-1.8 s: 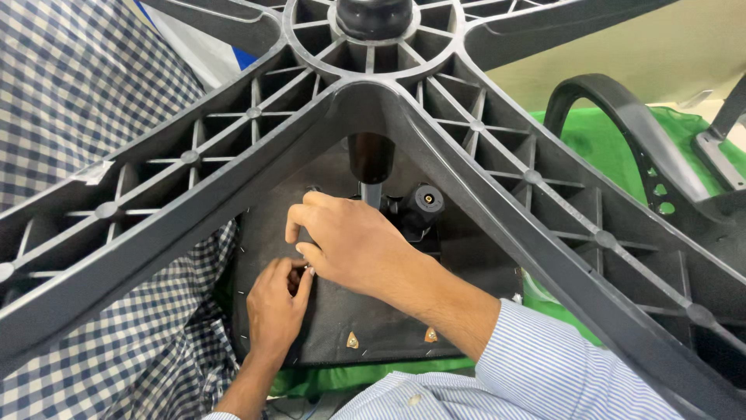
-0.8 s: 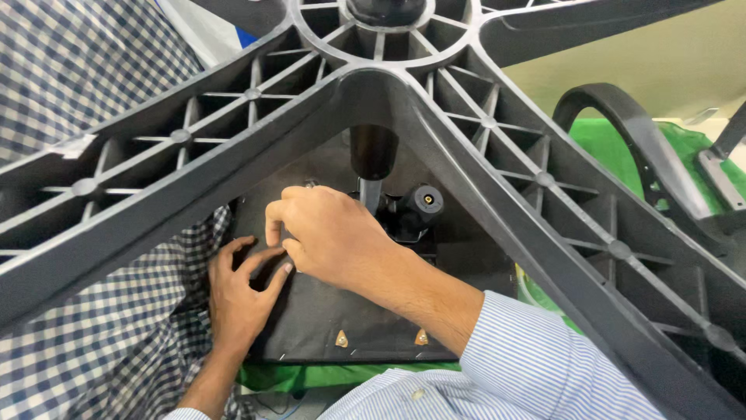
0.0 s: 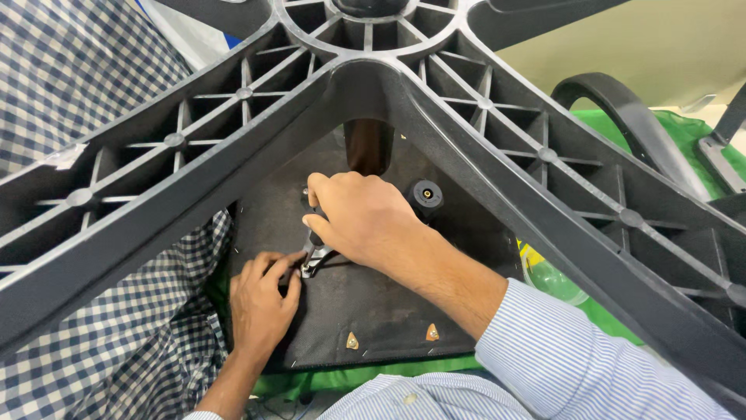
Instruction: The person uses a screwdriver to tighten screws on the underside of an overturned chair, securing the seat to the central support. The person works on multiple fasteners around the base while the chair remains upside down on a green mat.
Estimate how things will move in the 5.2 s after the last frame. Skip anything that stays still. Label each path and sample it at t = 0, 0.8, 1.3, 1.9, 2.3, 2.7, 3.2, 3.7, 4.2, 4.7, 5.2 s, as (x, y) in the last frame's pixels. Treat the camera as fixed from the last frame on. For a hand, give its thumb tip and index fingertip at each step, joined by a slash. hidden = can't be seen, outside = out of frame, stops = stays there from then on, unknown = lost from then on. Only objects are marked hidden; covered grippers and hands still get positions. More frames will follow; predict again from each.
black-handled screwdriver: (316, 228) (303, 227) (277, 244) (273, 223) (285, 231) (286, 233) (323, 242) (368, 258) (410, 247) (493, 231) (584, 244)
small metal screw: (307, 270) (304, 264) hidden hidden hidden (292, 272) (303, 265) (315, 249) (387, 264) (469, 237) hidden
left hand: (298, 274)/(300, 255) (306, 270)/(304, 258) (307, 271)/(296, 262) (308, 266)/(291, 266) (309, 267)/(291, 272) (307, 281)/(300, 273) (305, 270)/(298, 265) (313, 254)/(311, 247) (385, 275)/(371, 265) (339, 267)/(316, 237) (317, 266)/(309, 251)
right hand: (306, 220)/(320, 200) (313, 233)/(287, 204) (284, 270)/(270, 250) (272, 246)/(268, 215) (297, 250)/(274, 230) (278, 245)/(280, 222) (333, 241)/(337, 221) (388, 287)/(392, 278) (396, 268)/(388, 260) (473, 242)/(471, 246) (560, 241)/(557, 248)

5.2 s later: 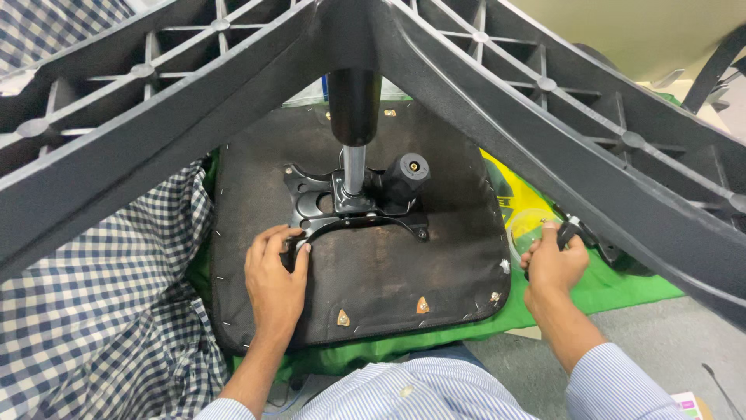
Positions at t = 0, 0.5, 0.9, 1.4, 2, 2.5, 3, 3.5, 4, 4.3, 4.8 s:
black-handled screwdriver: (571, 226) (521, 213) (495, 202) (528, 207) (528, 268) (501, 268) (466, 268) (429, 291) (485, 196) (454, 209) (458, 199)
five-legged chair base with casters: (350, 5) (350, 5) (350, 5) outside outside outside outside outside stops
left hand: (305, 250)/(296, 234) (303, 249)/(300, 238) (304, 249)/(302, 237) (303, 252)/(301, 238) (340, 270)/(329, 246) (348, 279)/(343, 266) (337, 277)/(326, 273) (372, 258)/(369, 243) (429, 195)/(377, 155) (414, 180)/(393, 159) (413, 182)/(388, 159)
right hand: (547, 224)/(545, 231) (504, 213)/(502, 225) (483, 213)/(480, 229) (516, 218)/(511, 236) (515, 234)/(513, 266) (512, 263)/(512, 298) (478, 307)/(473, 323) (474, 331)/(450, 306) (498, 213)/(477, 215) (461, 227)/(455, 217) (462, 213)/(460, 192)

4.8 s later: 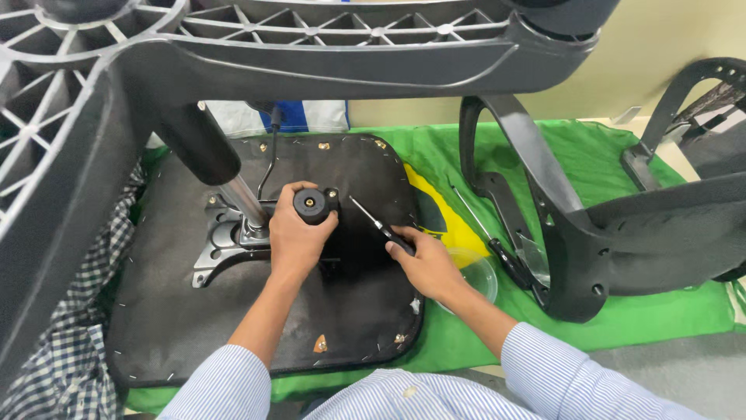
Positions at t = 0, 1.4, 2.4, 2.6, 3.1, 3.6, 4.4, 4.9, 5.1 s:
black-handled screwdriver: (385, 230) (364, 191) (348, 165) (353, 164) (367, 169) (366, 172) (333, 153) stops
left hand: (334, 212)/(312, 190) (341, 206)/(317, 186) (344, 201)/(328, 182) (344, 197)/(328, 178) (323, 190)/(317, 190) (327, 193)/(336, 194) (330, 191)/(334, 203) (338, 185)/(339, 197) (337, 185)/(337, 199)
right hand: (385, 243)/(390, 223) (383, 201)/(371, 183) (351, 161)/(353, 153) (370, 159)/(354, 152) (380, 171)/(368, 158) (381, 175)/(369, 161) (333, 160)/(332, 145) (339, 180)/(337, 150) (338, 168)/(342, 146)

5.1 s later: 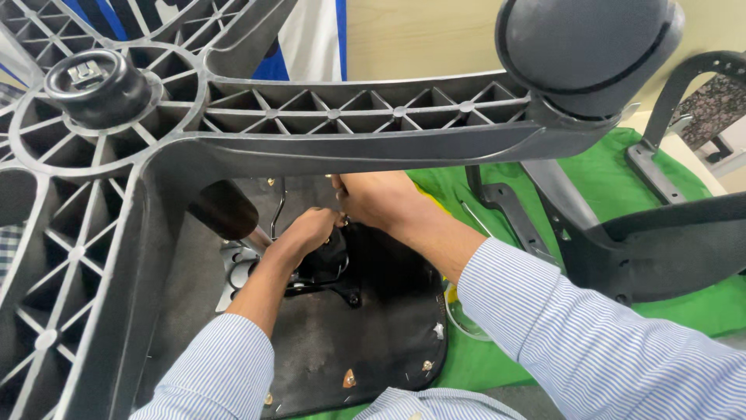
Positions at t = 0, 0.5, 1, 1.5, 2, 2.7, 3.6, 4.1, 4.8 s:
black-handled screwdriver: (339, 190) (342, 194) (349, 203) (342, 202) (337, 206) (348, 195) (340, 204) (346, 207) (348, 199)
left hand: (341, 216)/(341, 227) (338, 207)/(341, 231) (341, 222)/(336, 233) (327, 223)/(329, 225) (326, 217)/(331, 220) (308, 221)/(333, 237) (305, 214)/(334, 234) (307, 230)/(311, 227) (339, 216)/(341, 197)
right hand: (340, 204)/(342, 181) (336, 198)/(334, 185) (362, 202)/(342, 205) (349, 195)/(335, 181) (345, 200)/(330, 192) (350, 195)/(345, 175) (344, 203)/(335, 190) (345, 198)/(355, 175) (343, 190)/(347, 175)

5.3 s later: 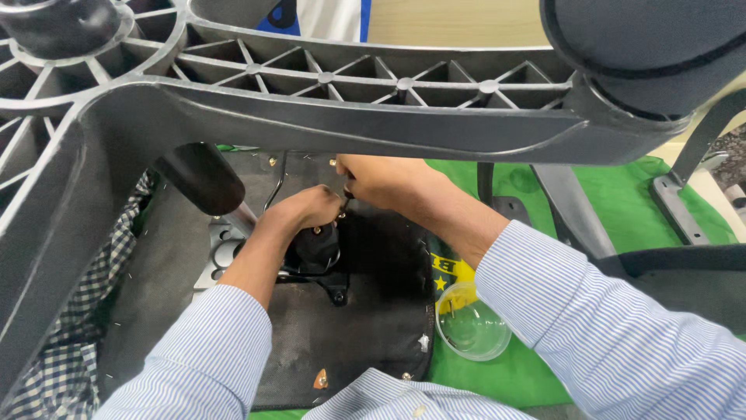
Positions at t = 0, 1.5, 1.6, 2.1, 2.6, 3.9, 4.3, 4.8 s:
black-handled screwdriver: (349, 192) (344, 189) (351, 189) (354, 182) (351, 182) (344, 180) (347, 170) (342, 171)
left hand: (336, 208)/(331, 214) (345, 195)/(344, 198) (340, 197)/(341, 202) (338, 199)/(337, 206) (339, 196)/(339, 198) (349, 198)/(350, 204) (353, 193)/(345, 200) (348, 198)/(358, 196)
right hand: (351, 182)/(344, 168) (351, 176)/(344, 153) (354, 184)/(343, 161) (354, 190)/(352, 159) (364, 195)/(336, 166) (338, 198)/(319, 171) (338, 176)/(346, 151) (326, 181)/(341, 160)

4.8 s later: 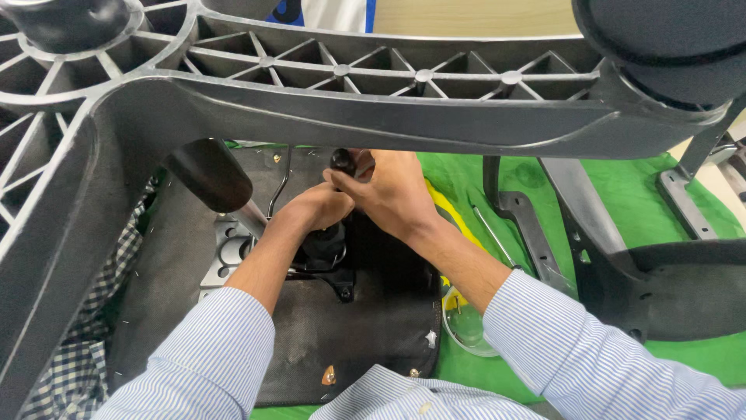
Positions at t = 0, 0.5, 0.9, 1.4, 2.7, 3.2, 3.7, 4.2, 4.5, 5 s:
left hand: (347, 196)/(357, 194) (345, 208)/(355, 210) (345, 218)/(349, 230) (340, 215)/(343, 229) (343, 210)/(345, 230) (343, 207)/(343, 219) (351, 209)/(347, 223) (347, 211)/(346, 228) (344, 211)/(343, 227) (340, 212)/(342, 222)
right hand: (328, 178)/(343, 158) (332, 174)/(344, 156) (343, 169)/(352, 154) (350, 167)/(355, 152) (349, 162)/(363, 153) (357, 161)/(365, 154) (345, 164)/(351, 145) (347, 167)/(361, 151) (355, 161)/(370, 151) (341, 169)/(357, 148)

